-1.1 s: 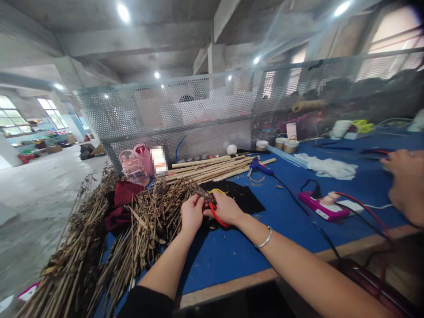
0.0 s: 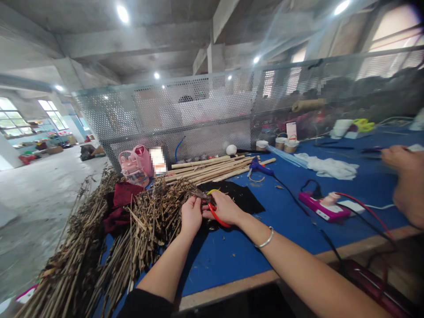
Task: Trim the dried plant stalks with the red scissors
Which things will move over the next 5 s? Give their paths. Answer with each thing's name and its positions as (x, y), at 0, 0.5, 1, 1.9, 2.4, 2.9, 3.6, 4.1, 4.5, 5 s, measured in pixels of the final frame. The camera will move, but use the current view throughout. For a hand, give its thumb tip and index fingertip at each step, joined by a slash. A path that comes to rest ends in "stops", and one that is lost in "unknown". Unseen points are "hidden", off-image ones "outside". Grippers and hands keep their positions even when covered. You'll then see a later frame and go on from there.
right hand: (204, 214)/(210, 201) (204, 214)/(211, 202) (204, 213)/(210, 203) (204, 212)/(210, 203) (206, 212)/(213, 202) (205, 213)/(213, 204) (207, 210)/(215, 206) (203, 211)/(212, 202) (207, 211)/(216, 207) (207, 212)/(215, 205)

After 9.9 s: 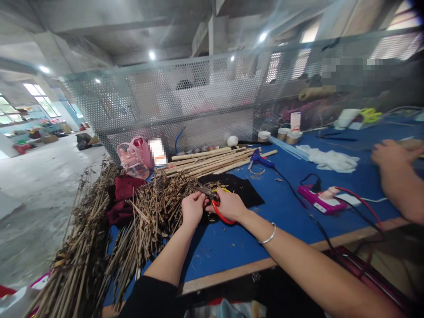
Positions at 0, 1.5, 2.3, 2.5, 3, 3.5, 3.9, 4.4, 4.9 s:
red-handled scissors: (215, 200) (249, 189) (251, 189) (250, 188) (250, 188) (244, 191) (240, 191) (233, 206) (229, 212)
left hand: (205, 194)/(208, 195) (216, 207)/(210, 210) (223, 219)/(212, 217) (223, 226)/(219, 220) (207, 205)/(203, 205) (214, 218)/(211, 214) (205, 203)/(198, 205) (205, 197)/(196, 200) (206, 198)/(199, 200)
right hand: (208, 208)/(216, 198) (241, 188)/(246, 190) (242, 187)/(247, 190) (242, 187)/(247, 191) (242, 187)/(246, 189) (237, 193)/(241, 191) (233, 190)/(237, 200) (226, 211)/(240, 221) (221, 215)/(241, 228)

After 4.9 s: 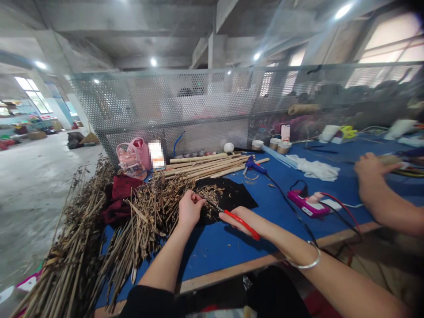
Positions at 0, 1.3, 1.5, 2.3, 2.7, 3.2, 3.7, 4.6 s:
red-handled scissors: (227, 213) (241, 197) (230, 196) (213, 201) stops
left hand: (204, 200)/(198, 201) (196, 187)/(196, 188) (188, 187)/(185, 190) (202, 189)/(204, 194) (203, 193)/(206, 195) (206, 194)/(209, 195) (207, 195)/(211, 198) (202, 194)/(206, 196)
right hand: (219, 215)/(237, 228) (236, 200)/(246, 210) (223, 197)/(233, 205) (208, 206)/(211, 197) (209, 209)/(212, 196) (207, 208)/(213, 199) stops

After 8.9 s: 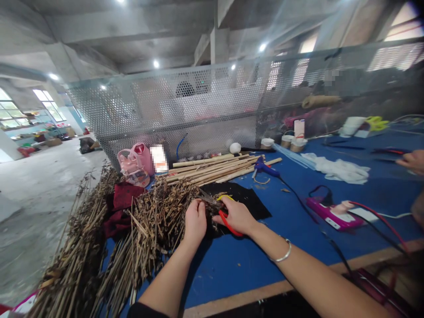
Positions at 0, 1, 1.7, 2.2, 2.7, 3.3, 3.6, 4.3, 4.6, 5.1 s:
red-handled scissors: (221, 209) (221, 213) (222, 212) (222, 211) (219, 210) (219, 214) (220, 212) (223, 209) (244, 189) (233, 193)
left hand: (202, 203)/(207, 205) (204, 205)/(209, 210) (203, 204)/(206, 204) (204, 203)/(207, 209) (203, 202)/(207, 206) (203, 204)/(208, 209) (203, 204)/(207, 213) (201, 204)/(203, 212) (193, 207)/(189, 203) (212, 229)/(212, 227)
right hand: (215, 218)/(221, 209) (213, 221)/(222, 213) (215, 219)/(223, 214) (216, 219)/(223, 214) (213, 222)/(219, 209) (212, 224)/(219, 212) (213, 221)/(221, 214) (217, 214)/(226, 209) (236, 186)/(242, 195) (227, 196)/(234, 198)

